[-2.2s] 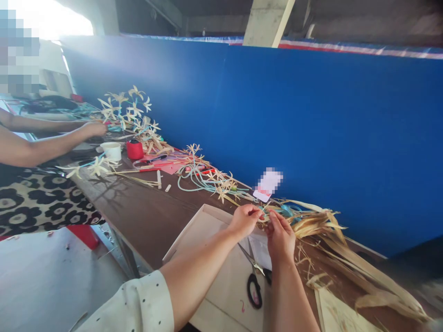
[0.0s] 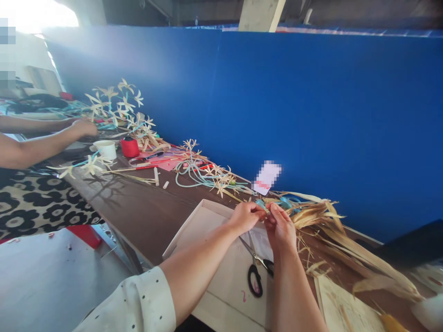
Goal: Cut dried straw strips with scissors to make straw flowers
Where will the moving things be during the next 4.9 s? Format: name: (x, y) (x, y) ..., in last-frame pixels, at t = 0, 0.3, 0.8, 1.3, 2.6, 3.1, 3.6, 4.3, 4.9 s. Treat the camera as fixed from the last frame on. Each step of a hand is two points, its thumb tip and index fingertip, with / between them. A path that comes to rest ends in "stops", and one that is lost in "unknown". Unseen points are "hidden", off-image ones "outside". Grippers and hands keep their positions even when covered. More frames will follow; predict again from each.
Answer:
yellow hot glue gun: hidden hidden hidden hidden outside outside outside (297, 244) (290, 236)

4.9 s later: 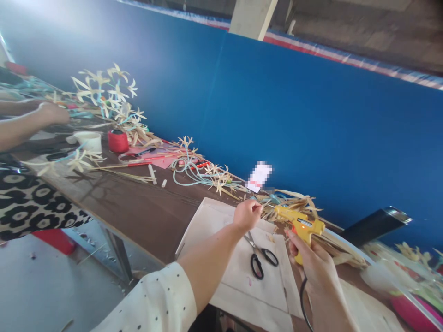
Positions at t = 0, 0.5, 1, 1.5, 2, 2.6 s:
yellow hot glue gun: (303, 227) (297, 225) (295, 223) (294, 223) stops

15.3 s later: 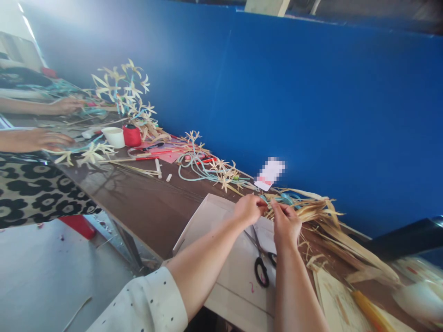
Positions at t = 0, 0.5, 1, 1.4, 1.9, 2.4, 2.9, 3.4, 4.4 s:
small straw strip piece: (270, 204) (270, 204) (271, 206) (273, 207) (273, 207) (278, 207) (278, 205) (271, 204) (280, 204)
left hand: (270, 207)/(267, 207) (267, 210)/(266, 205) (267, 209)/(264, 208) (270, 211)/(267, 209) (271, 212)/(270, 210) (264, 205)/(261, 198) (258, 196)/(257, 196) (270, 204)/(267, 203) (268, 214)/(255, 189)
right hand: (273, 201)/(274, 207) (274, 201)/(275, 207) (278, 201)/(279, 208) (280, 202)/(283, 210) (279, 203)/(284, 211) (286, 204)/(287, 211) (283, 202)/(288, 211) (276, 201)/(277, 206) (283, 202)/(283, 209)

